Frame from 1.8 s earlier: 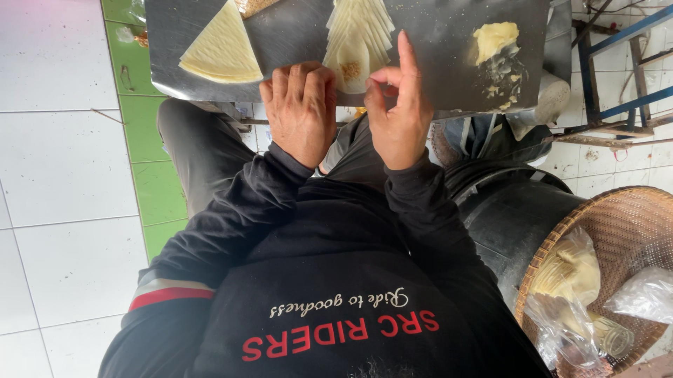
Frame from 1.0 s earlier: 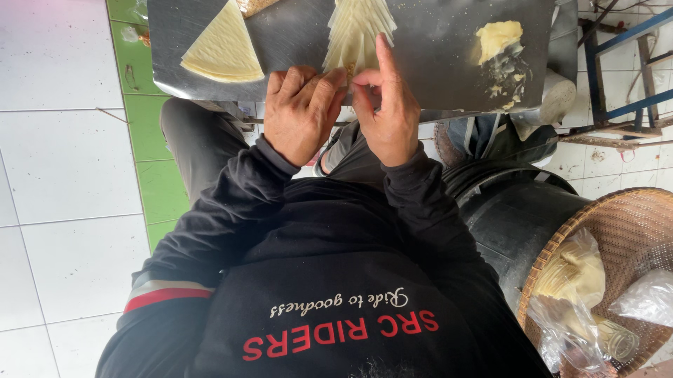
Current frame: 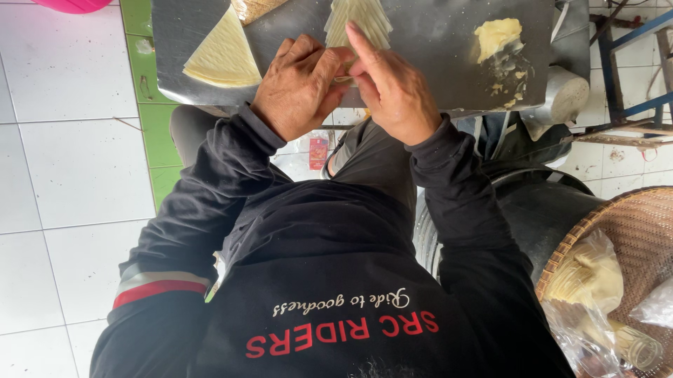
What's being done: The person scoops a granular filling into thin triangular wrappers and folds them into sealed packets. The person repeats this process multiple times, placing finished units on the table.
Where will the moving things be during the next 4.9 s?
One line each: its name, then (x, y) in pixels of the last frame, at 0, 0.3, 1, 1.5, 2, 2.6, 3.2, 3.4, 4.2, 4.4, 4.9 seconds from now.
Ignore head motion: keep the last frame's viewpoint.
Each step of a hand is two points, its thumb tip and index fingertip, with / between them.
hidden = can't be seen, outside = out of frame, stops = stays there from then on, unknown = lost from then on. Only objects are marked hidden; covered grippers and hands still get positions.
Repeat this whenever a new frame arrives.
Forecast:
thin triangular pastry wrapper: (345, 71) (349, 65) (348, 58) (352, 62) (351, 58) (346, 59) (343, 53) (344, 52) (345, 40) (345, 40) hidden
left hand: (339, 83)/(346, 55) (335, 74)/(350, 52) (341, 57)/(346, 42) (345, 67)/(347, 54) (339, 65)/(340, 59) (340, 63)/(337, 59) (339, 52)/(339, 45) (336, 51)/(340, 38) (335, 43)/(337, 33) (338, 40)/(336, 33) (332, 77)/(333, 57)
right hand: (358, 77)/(354, 24) (359, 71)/(361, 14) (359, 66)/(355, 18) (358, 66)/(361, 14) (359, 62)/(355, 16) (353, 64)/(346, 16) (350, 56)/(346, 12) (353, 52)/(341, 6) (357, 45)/outside (356, 45)/(348, 2) (365, 54)/(339, 9)

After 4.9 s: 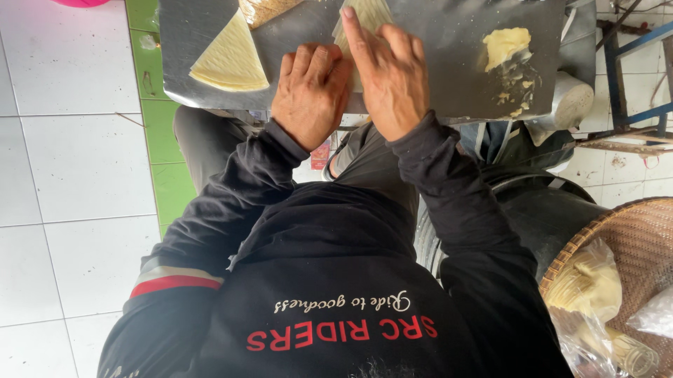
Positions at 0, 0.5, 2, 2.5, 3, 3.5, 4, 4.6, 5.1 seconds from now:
small white plastic spoon: hidden hidden outside outside outside (374, 40) (369, 70) hidden hidden
left hand: (343, 81)/(344, 61) (346, 88)/(346, 71) (282, 7)/outside unknown
right hand: (376, 58)/(354, 14) (373, 39)/outside outside outside outside (388, 44)/(387, 2) (387, 64)/(366, 36) (391, 73)/(361, 42) (392, 68)/(358, 39)

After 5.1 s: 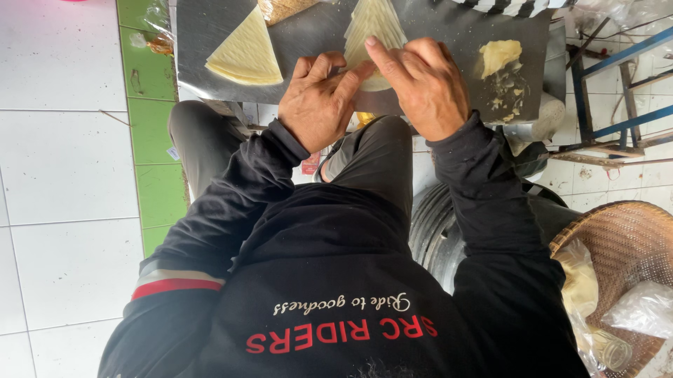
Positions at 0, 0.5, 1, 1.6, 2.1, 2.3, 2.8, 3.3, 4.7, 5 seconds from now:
thin triangular pastry wrapper: (368, 69) (368, 69) (368, 69) (368, 69) (361, 63) (361, 62) (362, 63) (364, 64) (360, 61) (362, 52)
left hand: (346, 97)/(369, 59) (340, 90)/(340, 76) (342, 86)/(336, 73) (338, 77)/(337, 74) (338, 71)/(338, 53) (340, 71)/(341, 51) (345, 80)/(344, 54) (354, 80)/(352, 75) (361, 68)/(374, 46) (359, 59)/(371, 43)
right hand: (401, 67)/(374, 38) (401, 6)/outside outside (383, 83)/(414, 39) (386, 80)/(417, 37) (385, 80)/(414, 37) (384, 83)/(415, 37) (381, 77)/(405, 41) (376, 71)/(372, 12) (379, 57)/outside

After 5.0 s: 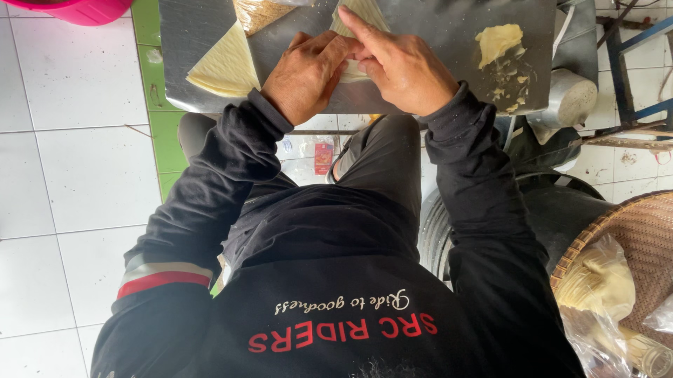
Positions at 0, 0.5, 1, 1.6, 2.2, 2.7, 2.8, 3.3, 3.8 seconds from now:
thin triangular pastry wrapper: (353, 57) (352, 46) (355, 60) (357, 52) (355, 54) (353, 52) (353, 52) (353, 48) (353, 38)
left hand: (343, 66)/(354, 50) (342, 57)/(358, 31) (343, 66)/(356, 35) (344, 57)/(348, 53) (347, 56)/(345, 53) (346, 50)/(349, 42) (348, 50)/(350, 41) (346, 46)/(349, 38) (345, 39)/(344, 31)
right hand: (364, 63)/(345, 7) (368, 53)/outside (359, 71)/(353, 11) (366, 59)/(357, 5) (365, 57)/(356, 17) (363, 56)/(351, 12) (367, 53)/(350, 11) (367, 48)/(347, 5) (364, 42)/outside

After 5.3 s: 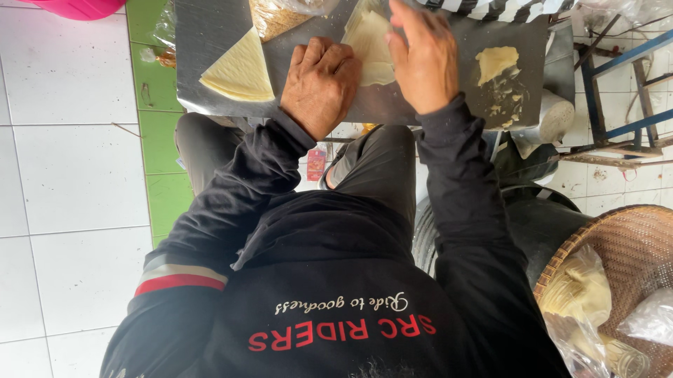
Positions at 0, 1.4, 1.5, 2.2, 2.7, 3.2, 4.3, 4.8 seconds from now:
thin triangular pastry wrapper: (371, 44) (360, 54) (359, 55) (357, 63) (361, 72) (366, 32) (381, 1) hidden
left hand: (353, 77)/(357, 62) (332, 58)/(343, 44) (331, 58)/(342, 44) (343, 81)/(346, 69) (347, 82)/(355, 56) stops
right hand: (392, 35)/(393, 1) (375, 66)/(362, 33) (371, 66)/(366, 29) (374, 63)/(382, 18) (371, 81)/(381, 30) (389, 41)/(387, 1) (395, 0)/outside unknown

